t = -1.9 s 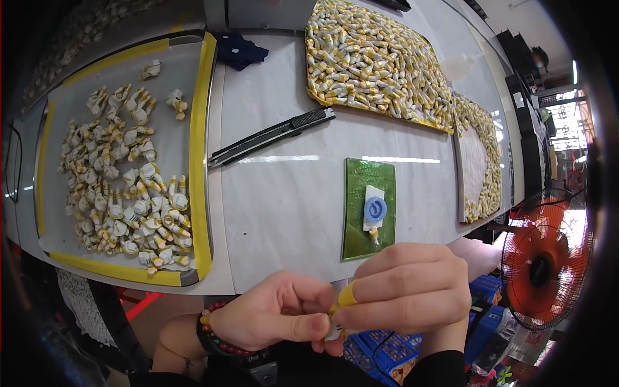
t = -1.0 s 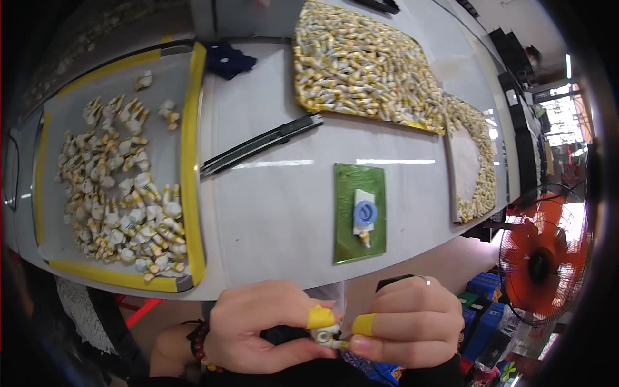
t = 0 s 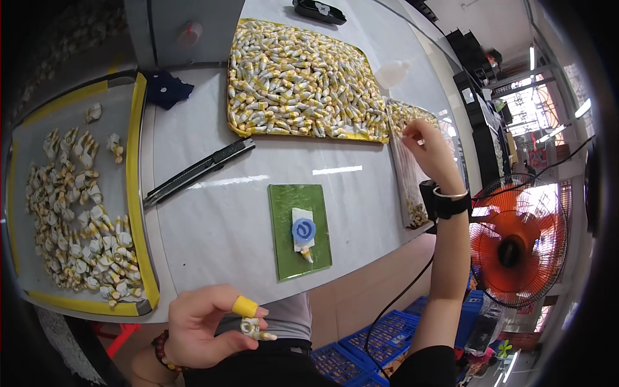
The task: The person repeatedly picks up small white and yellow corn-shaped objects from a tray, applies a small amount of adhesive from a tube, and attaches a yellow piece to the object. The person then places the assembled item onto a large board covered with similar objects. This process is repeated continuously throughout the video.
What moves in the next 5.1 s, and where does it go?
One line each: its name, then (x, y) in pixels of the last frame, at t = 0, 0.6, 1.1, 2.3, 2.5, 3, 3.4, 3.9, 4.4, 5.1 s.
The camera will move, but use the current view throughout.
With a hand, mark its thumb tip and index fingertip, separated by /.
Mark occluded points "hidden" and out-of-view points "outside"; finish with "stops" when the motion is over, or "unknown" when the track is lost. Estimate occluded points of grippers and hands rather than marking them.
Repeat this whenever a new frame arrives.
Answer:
white and yellow figurine body: (250, 327) (251, 331) (258, 339) (290, 353) (285, 352) (281, 346) (288, 355) (233, 366) hidden hidden
white and yellow corn-shaped piece: (268, 336) (269, 341) (279, 347) (312, 359) (299, 358) (295, 365) (300, 371) (244, 377) hidden hidden
white and yellow corn-shaped piece: hidden (318, 236) (313, 242) (300, 343) (296, 342) (292, 356) (303, 364) (248, 369) hidden hidden
left hand: (259, 345)/(249, 311) (261, 352)/(252, 316) (269, 356)/(258, 325) (286, 355)/(281, 335) (284, 344)/(279, 319) (280, 357)/(279, 328) (290, 363)/(287, 340) (206, 352)/(204, 337) (49, 80)/(46, 64) outside
right hand: (407, 139)/(408, 134) (346, 243)/(330, 231) (333, 249)/(324, 238) (292, 340)/(315, 340) (280, 342)/(311, 341) (291, 359)/(298, 347) (291, 350)/(307, 352) (299, 366)/(314, 349) (321, 344)/(337, 340) (360, 124)/(362, 116)

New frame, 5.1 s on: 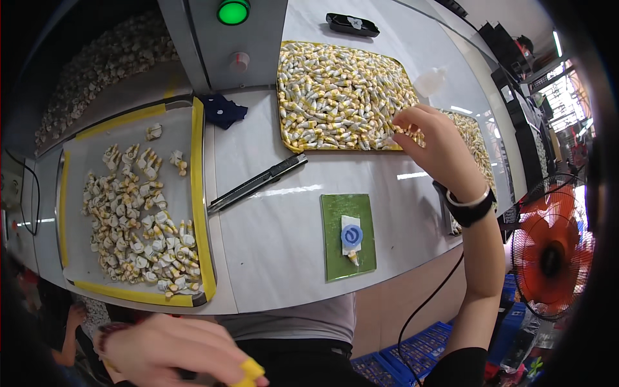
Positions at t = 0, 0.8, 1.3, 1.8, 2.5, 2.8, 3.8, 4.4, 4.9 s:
white and yellow figurine body: hidden (266, 344) (272, 345) (280, 337) (314, 333) (315, 340) (320, 329) (300, 338) (285, 319)
white and yellow corn-shaped piece: hidden (372, 241) (367, 239) (357, 245) (320, 321) (316, 327) (332, 334) (316, 349) (297, 327)
left hand: outside/(240, 386) (248, 350)/(292, 341) (248, 361)/(287, 337) (263, 348)/(294, 330) (301, 318)/(325, 331) (308, 323)/(327, 336) (319, 355)/(321, 320) (308, 358)/(303, 325) (290, 338)/(287, 305)
right hand: (401, 136)/(403, 128) (377, 236)/(378, 230) (383, 244)/(373, 233) (380, 255)/(365, 239) (336, 317)/(340, 323) (326, 329)/(332, 330) (334, 330)/(338, 325) (523, 195)/(525, 180) (472, 156)/(474, 150)

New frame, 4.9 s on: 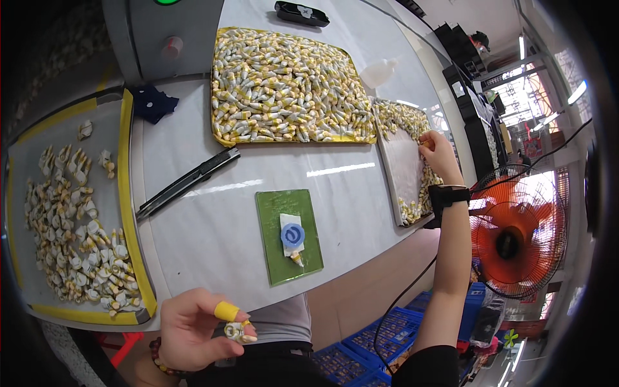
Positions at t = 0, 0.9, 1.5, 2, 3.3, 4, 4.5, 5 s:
white and yellow figurine body: (234, 331) (235, 335) (233, 336) (233, 346) (273, 361) (267, 353) (263, 349) (264, 349)
white and yellow corn-shaped piece: (249, 339) (251, 344) (247, 346) (249, 356) (293, 366) (282, 357) (274, 365) (276, 363)
white and yellow corn-shaped piece: hidden hidden (419, 147) (342, 227) (280, 352) (274, 342) (269, 352) (268, 352)
left hand: (243, 350)/(233, 315) (239, 355)/(238, 319) (236, 357)/(237, 322) (236, 369)/(235, 332) (274, 367)/(270, 347) (273, 348)/(251, 334) (267, 364)/(265, 338) (267, 361)/(264, 343)
right hand: (420, 147)/(423, 142) (424, 149)/(423, 143) (419, 150)/(419, 145) (360, 224)/(353, 214) (278, 349)/(293, 346) (275, 350)/(279, 343) (279, 360)/(275, 349) (273, 357)/(273, 345)

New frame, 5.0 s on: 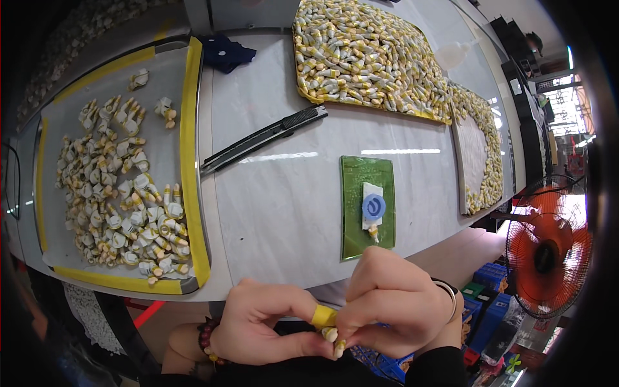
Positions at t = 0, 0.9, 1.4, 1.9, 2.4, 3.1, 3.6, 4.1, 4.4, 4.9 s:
white and yellow figurine body: (328, 333) (335, 334) (262, 350) hidden hidden hidden hidden hidden hidden hidden
white and yellow corn-shaped piece: (339, 349) (347, 350) (280, 365) hidden hidden hidden hidden hidden hidden hidden
white and yellow corn-shaped piece: (332, 336) (348, 334) (282, 354) hidden hidden hidden hidden hidden hidden hidden
white and yellow figurine body: hidden hidden hidden hidden hidden hidden hidden (307, 329) (321, 318) (342, 325)
white and yellow corn-shaped piece: hidden hidden hidden hidden hidden hidden (401, 215) (382, 221) hidden hidden
left hand: (328, 346)/(328, 325) (336, 350)/(339, 325) (255, 354)/(250, 335) (86, 48)/(82, 29) (82, 35)/(76, 27) (306, 358)/(316, 342) (328, 339)/(338, 311) (293, 359)/(319, 308) (310, 330)/(331, 300) (321, 316)/(342, 319)
right hand: (335, 342)/(341, 329) (354, 348)/(357, 333) (355, 372)/(368, 346) (378, 341)/(395, 323) (438, 300)/(448, 291) (429, 98)/(431, 92) (417, 219)/(407, 201) (400, 222)/(394, 212) (402, 242)/(399, 231) (373, 323)/(354, 312)

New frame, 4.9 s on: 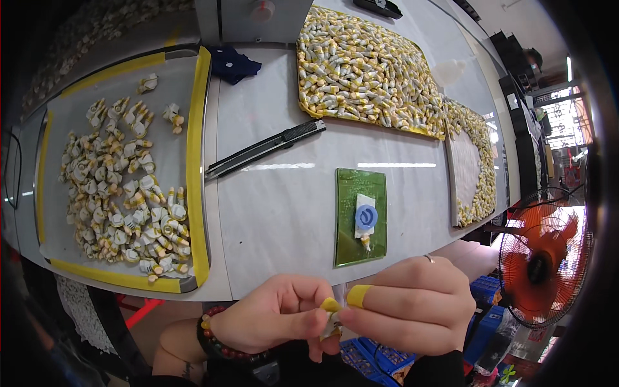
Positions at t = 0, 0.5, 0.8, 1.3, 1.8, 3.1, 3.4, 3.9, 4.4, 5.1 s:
white and yellow figurine body: (331, 325) (330, 328) (333, 318) (329, 330) (310, 329) (303, 318) (304, 320) (307, 323) (323, 338) (323, 345)
white and yellow corn-shaped piece: hidden hidden (347, 325) (345, 339) (326, 341) (320, 329) (321, 331) (326, 333) (345, 344) (347, 350)
white and yellow corn-shaped piece: hidden hidden hidden hidden hidden (386, 229) (375, 221) (364, 228) (340, 329) (338, 334)
left hand: (311, 315)/(331, 320) (317, 314)/(332, 324) (332, 338)/(337, 308) (330, 344)/(333, 315) (313, 348)/(318, 313) (304, 342)/(308, 302) (301, 343)/(310, 305) (310, 350)/(310, 308) (322, 340)/(318, 321) (331, 350)/(322, 334)
right hand: (360, 323)/(341, 310) (351, 333)/(338, 316) (359, 326)/(349, 313) (359, 336)/(360, 334) (495, 179)/(499, 174) (402, 234)/(391, 221) (402, 233)/(387, 215) (387, 237)/(378, 224) (338, 323)/(359, 323) (336, 332)/(359, 328)

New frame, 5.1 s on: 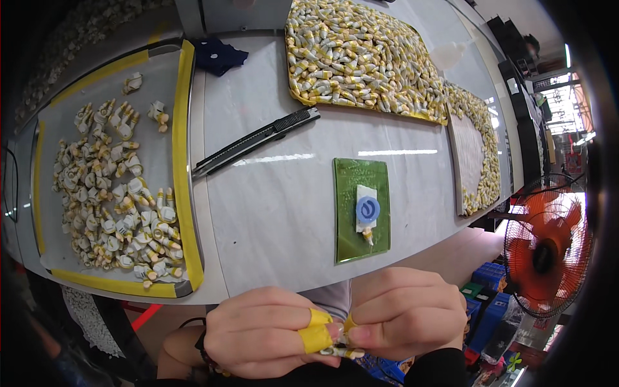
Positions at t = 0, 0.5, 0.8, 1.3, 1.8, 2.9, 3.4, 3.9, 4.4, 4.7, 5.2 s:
white and yellow figurine body: (327, 349) (327, 339) (326, 335) (323, 335) (83, 102) hidden hidden hidden hidden hidden hidden
white and yellow corn-shaped piece: (352, 354) (344, 345) (336, 355) (337, 356) hidden hidden hidden hidden hidden hidden hidden
white and yellow corn-shaped piece: (343, 338) (343, 327) (329, 346) (335, 345) hidden hidden hidden hidden hidden hidden hidden
white and yellow figurine body: hidden hidden hidden hidden hidden hidden (296, 341) (305, 333) (326, 324) (337, 334) (342, 335)
white and yellow corn-shaped piece: hidden hidden hidden hidden hidden hidden hidden (377, 213) (366, 277) (352, 328) (348, 326)
left hand: (336, 354)/(325, 339) (337, 338)/(324, 311) (326, 348)/(326, 316) (321, 353)/(322, 327) (80, 120)/(83, 87) (186, 364)/(218, 363) (299, 359)/(309, 326) (293, 356)/(316, 318) (315, 331)/(334, 313) (316, 326)/(339, 328) (330, 327)/(352, 331)
right hand: (341, 335)/(365, 332) (333, 333)/(358, 329) (348, 334)/(352, 328) (327, 345)/(335, 337) (403, 337)/(421, 305) (449, 121)/(450, 114) (433, 96)/(437, 93) (402, 226)/(395, 207) (403, 270)/(403, 255) (379, 325)/(362, 322) (366, 327)/(357, 325)

